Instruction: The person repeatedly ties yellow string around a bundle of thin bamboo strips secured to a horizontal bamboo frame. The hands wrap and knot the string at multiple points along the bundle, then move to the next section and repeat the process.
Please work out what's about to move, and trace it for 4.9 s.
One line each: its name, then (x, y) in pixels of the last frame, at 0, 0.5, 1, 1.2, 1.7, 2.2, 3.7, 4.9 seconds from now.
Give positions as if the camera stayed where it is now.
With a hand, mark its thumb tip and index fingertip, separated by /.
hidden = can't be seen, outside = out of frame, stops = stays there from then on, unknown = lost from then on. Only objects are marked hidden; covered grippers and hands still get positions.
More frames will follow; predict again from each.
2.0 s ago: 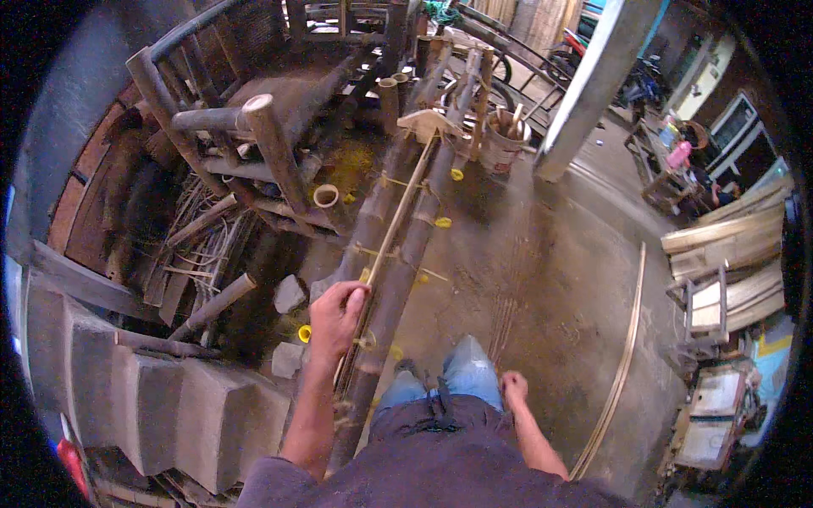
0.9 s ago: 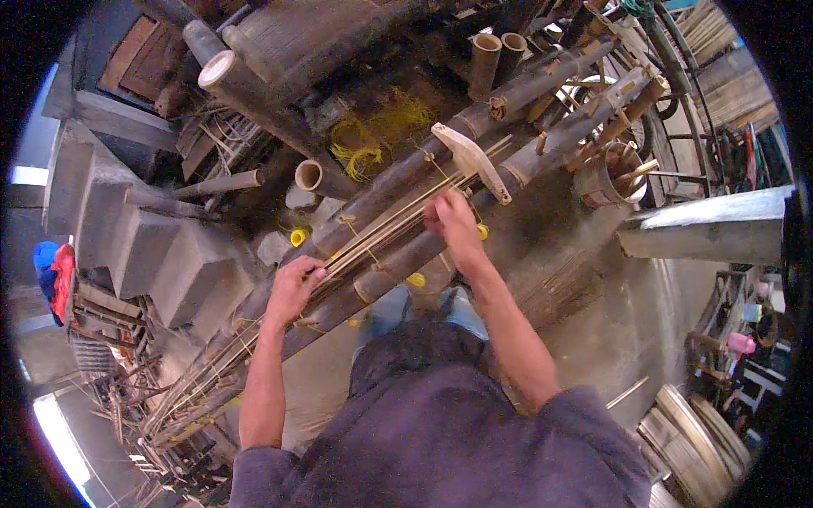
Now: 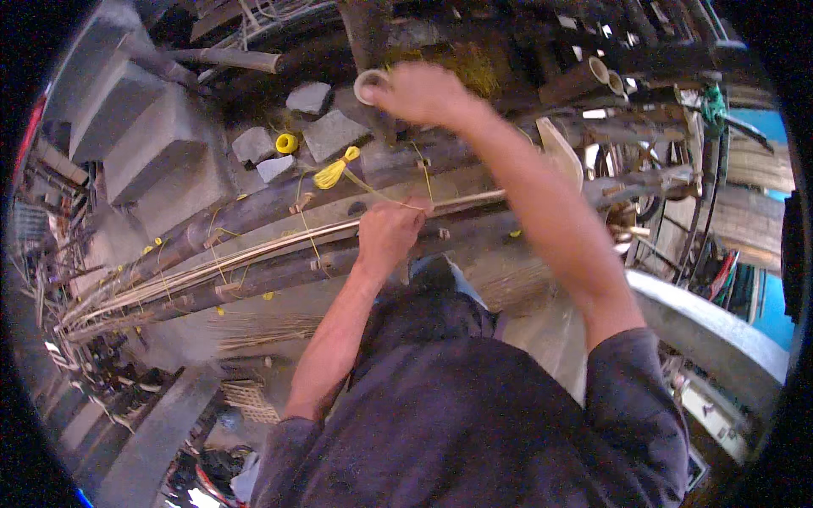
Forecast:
long thin bamboo strip: (324, 230) (376, 213) (376, 213) (376, 213) (376, 226) (372, 224) (217, 263) (165, 290)
yellow string bundle: (337, 169) (401, 107) hidden hidden hidden hidden hidden hidden
yellow string bundle: (516, 234) (516, 234) (538, 234) (549, 234) (580, 234) (496, 160) hidden hidden
left hand: (424, 214)/(422, 207) (420, 147)/(423, 158) (477, 162)/(461, 153) (436, 194)/(438, 187) (519, 206)/(509, 194) (521, 194)/(520, 183) (327, 233)/(324, 230) (152, 230)/(166, 225)
right hand: (370, 111)/(373, 113) (387, 290)/(392, 289) (507, 293)/(508, 286) (511, 296)/(510, 292) (582, 231)/(573, 226) (534, 142)/(522, 139) (265, 140)/(281, 127) (388, 205)/(390, 199)

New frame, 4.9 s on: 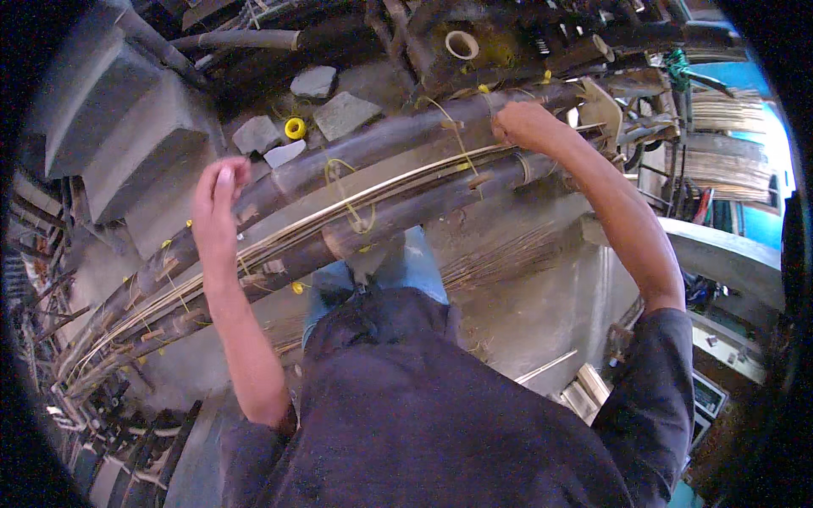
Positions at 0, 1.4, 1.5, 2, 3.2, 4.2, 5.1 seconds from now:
long thin bamboo strip: (299, 225) (299, 225) (299, 225) (246, 254) (236, 264) (250, 257) (250, 257)
yellow string bundle: hidden (343, 272) (343, 288) (301, 134) (229, 175) stops
yellow string bundle: hidden hidden hidden hidden (191, 256) (238, 138) (259, 177)
left hand: (225, 171)/(240, 168) (298, 216)/(294, 198) (311, 216)/(306, 193) (347, 198)/(338, 201) (250, 264)/(249, 253) (203, 178)/(208, 181) (108, 333)/(115, 328)
right hand: (503, 127)/(503, 122) (375, 277)/(372, 267) (379, 277)/(373, 265) (292, 113)/(301, 125) (181, 292)/(170, 284) (256, 296)/(241, 284) (258, 267)/(262, 265)

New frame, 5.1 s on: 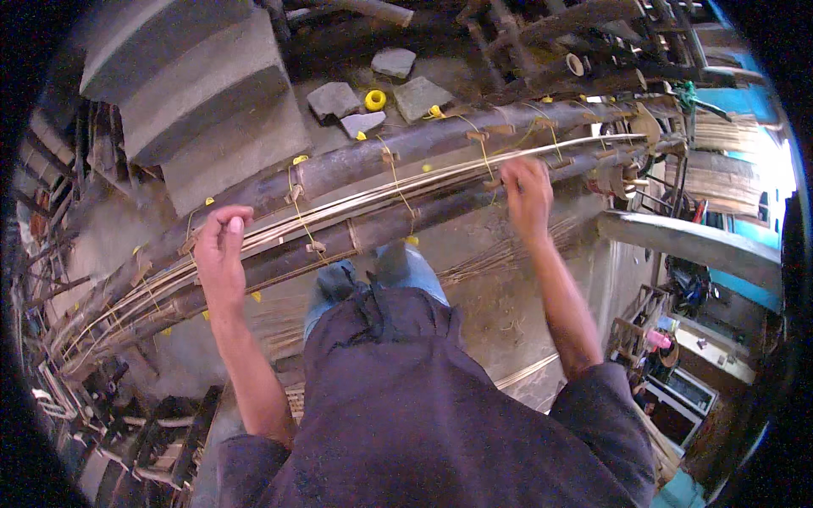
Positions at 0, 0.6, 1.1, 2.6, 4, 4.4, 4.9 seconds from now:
long thin bamboo strip: (356, 199) (326, 208) (366, 199) (342, 203) (385, 193) (385, 193) (398, 185)
yellow string bundle: (257, 296) (331, 179) (332, 153) (332, 153) hidden hidden hidden
yellow string bundle: (301, 160) (347, 242) (378, 294) hidden hidden hidden hidden
yellow string bundle: hidden hidden hidden (215, 214) (345, 125) (286, 133) (280, 159)
yellow string bundle: hidden hidden (321, 151) (319, 329) (351, 267) (370, 302) hidden
left hand: (237, 216)/(246, 214) (400, 189)/(393, 176) (393, 198)/(385, 195) (300, 223)/(296, 221) (330, 169)/(316, 168) (261, 136)/(252, 132) (213, 259)/(213, 252)
right hand: (505, 173)/(506, 173) (357, 205)/(345, 193) (393, 285)/(400, 285) (287, 266)/(288, 265) (343, 260)/(348, 258) (346, 308)/(351, 295) (147, 278)/(155, 270)

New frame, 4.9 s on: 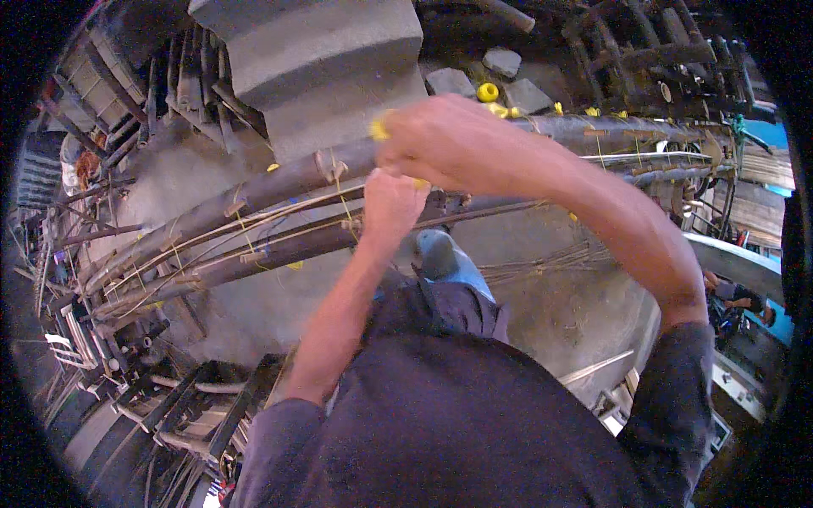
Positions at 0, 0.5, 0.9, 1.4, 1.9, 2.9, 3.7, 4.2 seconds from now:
long thin bamboo strip: (549, 162) (534, 165) (512, 167) (512, 167) (512, 167) (491, 153) (410, 172) (433, 193)
yellow string bundle: (380, 128) (405, 98) (417, 84) hidden hidden hidden hidden hidden
yellow string bundle: hidden (409, 270) (388, 263) hidden hidden (415, 227) hidden hidden
yellow string bundle: hidden hidden hidden hidden hidden (329, 128) (308, 104) (348, 111)
yellow string bundle: hidden hidden hidden (250, 176) (250, 176) (348, 309) hidden hidden
yellow string bundle: hidden hidden hidden hidden hidden hidden (278, 285) (196, 222)
left hand: (424, 179)/(420, 174) (416, 179)/(409, 180) (420, 87)/(414, 99) (157, 287)/(158, 281) (157, 267)/(155, 254) (340, 198)/(334, 194) (230, 179)/(235, 171) (257, 215)/(255, 214)
right hand: (403, 160)/(408, 156) (404, 229)/(398, 227) (405, 272)/(406, 270) (433, 291)/(429, 279) (372, 302)/(375, 283) (317, 254)/(324, 255) (270, 290)/(273, 288) (268, 148)/(288, 147)

